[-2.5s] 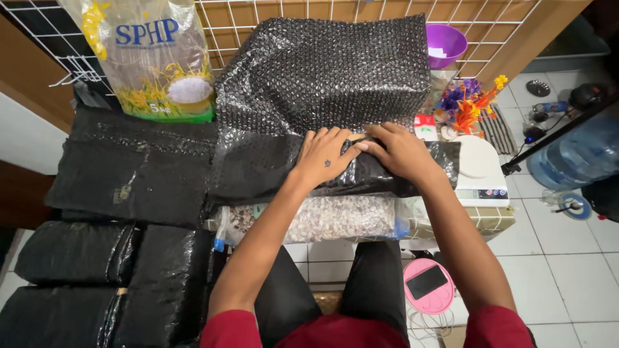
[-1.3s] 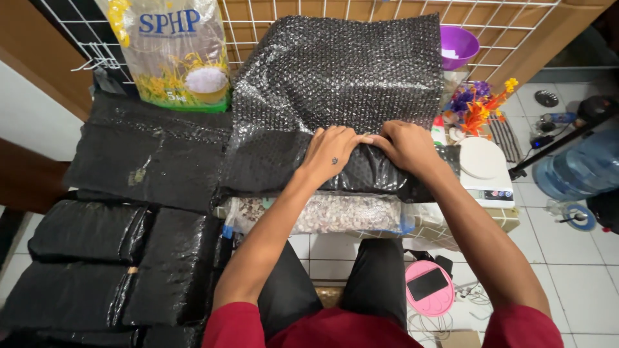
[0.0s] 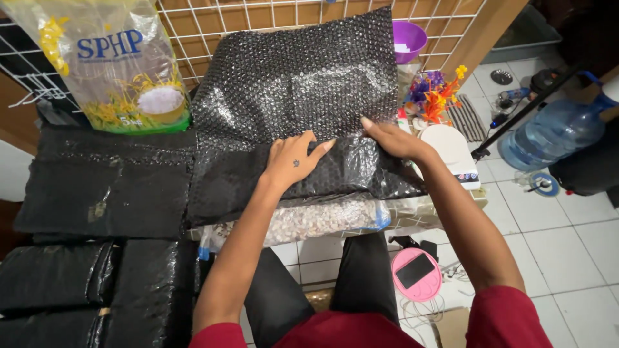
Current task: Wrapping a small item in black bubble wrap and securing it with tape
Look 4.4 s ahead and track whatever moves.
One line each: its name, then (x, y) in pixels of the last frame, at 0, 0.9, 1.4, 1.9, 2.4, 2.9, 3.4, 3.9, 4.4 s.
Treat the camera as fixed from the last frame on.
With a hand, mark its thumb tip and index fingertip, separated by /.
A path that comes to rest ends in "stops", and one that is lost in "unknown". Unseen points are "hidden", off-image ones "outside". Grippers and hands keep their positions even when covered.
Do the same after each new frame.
left hand: (328, 145)/(312, 146) (326, 143)/(306, 153) (328, 146)/(308, 155) (327, 147)/(310, 155) (327, 146)/(310, 155) (324, 146)/(310, 155) (318, 139)/(301, 152) (332, 149)/(327, 140) (334, 147)/(330, 146)
right hand: (366, 122)/(366, 141) (364, 149)/(362, 155) (373, 138)/(368, 150) (369, 135)/(386, 145) (341, 141)/(351, 137) (333, 144)/(352, 147) (333, 140)/(353, 149) (336, 134)/(350, 147) (355, 151)/(360, 150)

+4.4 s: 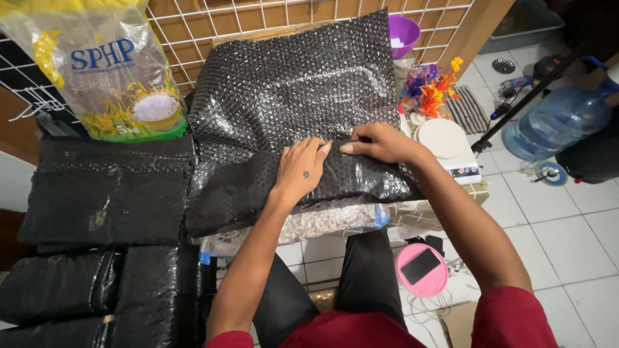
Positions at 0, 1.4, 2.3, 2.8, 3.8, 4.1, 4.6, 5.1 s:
left hand: (327, 148)/(323, 146) (327, 155)/(347, 142) (359, 161)/(352, 158) (360, 161)/(347, 159) (370, 152)/(362, 110) (356, 162)/(354, 140) (336, 124)/(322, 139) (353, 162)/(345, 150)
right hand: (348, 152)/(353, 150) (362, 142)/(364, 131) (348, 134)/(348, 125) (369, 158)/(370, 135) (355, 174)/(358, 168) (359, 174)/(360, 170) (361, 171)/(359, 170) (358, 172)/(358, 164)

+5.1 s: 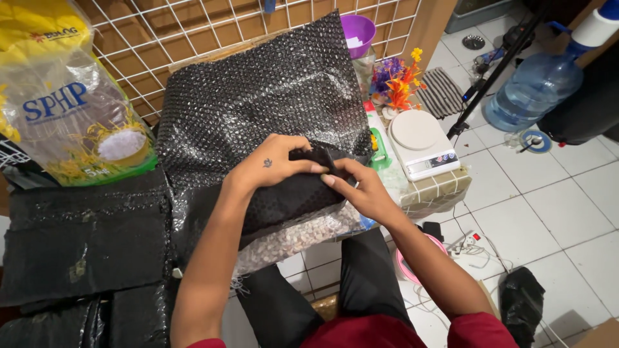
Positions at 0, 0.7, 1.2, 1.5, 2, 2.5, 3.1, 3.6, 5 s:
black bubble wrap sheet: (263, 137) (268, 135) (266, 136) (264, 136) (265, 137) (261, 138) (260, 139) (259, 141) (254, 154)
left hand: (318, 171)/(310, 160) (328, 159)/(311, 158) (326, 159)/(298, 163) (322, 153)/(294, 167) (324, 151)/(290, 168) (332, 164)/(330, 152) (340, 194)/(325, 151) (341, 196)/(326, 152) (351, 222)/(339, 177)
right hand: (325, 181)/(325, 172) (333, 187)/(336, 169) (338, 180)/(338, 166) (339, 180)/(336, 167) (342, 180)/(337, 168) (337, 183)/(333, 171) (345, 185)/(334, 156) (343, 180)/(338, 163) (297, 162)/(302, 165)

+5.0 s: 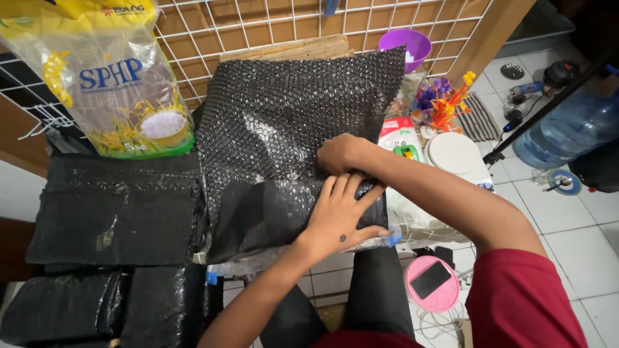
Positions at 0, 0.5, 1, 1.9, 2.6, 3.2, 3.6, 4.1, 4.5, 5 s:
black bubble wrap sheet: (295, 150) (293, 148) (288, 149) (286, 147) (285, 145) (285, 148) (285, 149) (286, 149) (286, 145) (283, 139)
left hand: (389, 234)/(382, 187) (384, 216)/(373, 175) (385, 221)/(372, 163) (386, 224)/(375, 165) (386, 229)/(379, 166) (390, 235)/(382, 177) (386, 226)/(380, 166) (387, 226)/(381, 164) (390, 232)/(383, 168) (386, 230)/(386, 170)
right hand: (332, 164)/(336, 168) (331, 167)/(339, 170) (354, 81)/(363, 72) (367, 58)/(363, 24) (359, 146)/(337, 139) (323, 154)/(329, 157) (316, 124)/(312, 118) (360, 65)/(361, 63) (353, 51)/(364, 55) (349, 42)/(364, 36)

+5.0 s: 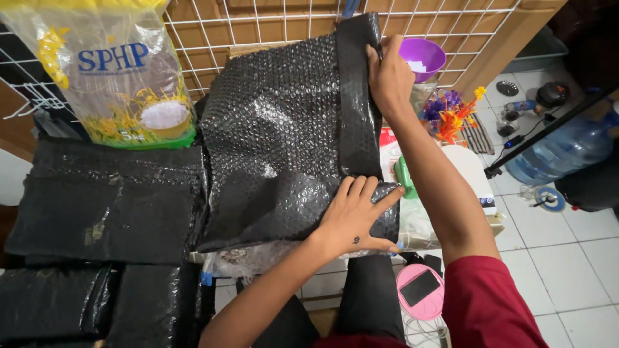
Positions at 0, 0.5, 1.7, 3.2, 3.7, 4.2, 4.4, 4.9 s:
left hand: (396, 246)/(401, 184) (399, 249)/(398, 182) (399, 252)/(405, 188) (401, 258)/(411, 196) (400, 248)/(398, 182) (402, 251)/(404, 183) stops
right hand: (370, 50)/(387, 46) (378, 53)/(390, 46) (374, 149)/(384, 134) (336, 181)/(339, 171) (341, 139)/(343, 134) (358, 113)/(366, 117) (357, 108)/(369, 115) (361, 144)/(367, 138)

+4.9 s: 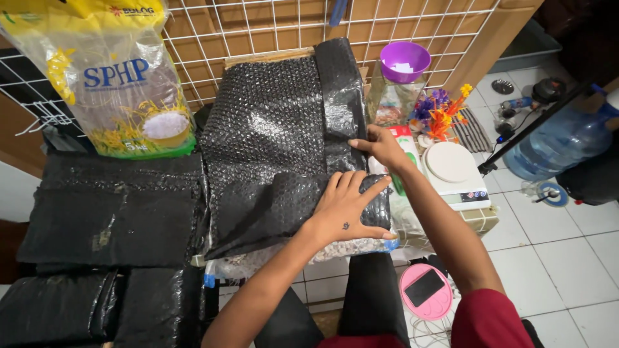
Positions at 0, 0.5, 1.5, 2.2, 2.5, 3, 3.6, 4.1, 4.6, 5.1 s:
black bubble wrap sheet: (289, 153) (289, 154) (290, 154) (292, 159) (293, 158) (292, 156) (290, 158) (295, 163) (298, 163) (300, 160)
left hand: (390, 240)/(389, 177) (390, 240)/(389, 178) (386, 250)/(388, 176) (384, 254)/(396, 188) (384, 255)/(399, 192) (386, 252)/(395, 183) (387, 249)/(389, 179) (397, 256)/(397, 184) (397, 257)/(400, 186) (398, 259)/(407, 187)
right hand: (351, 144)/(356, 139) (345, 133)/(351, 132) (358, 166)/(358, 147) (360, 172)/(361, 163) (365, 179)/(359, 168) (362, 177)/(361, 168) (354, 116)/(362, 127) (371, 97)/(367, 110) (365, 98)/(371, 105) (372, 87)/(373, 95)

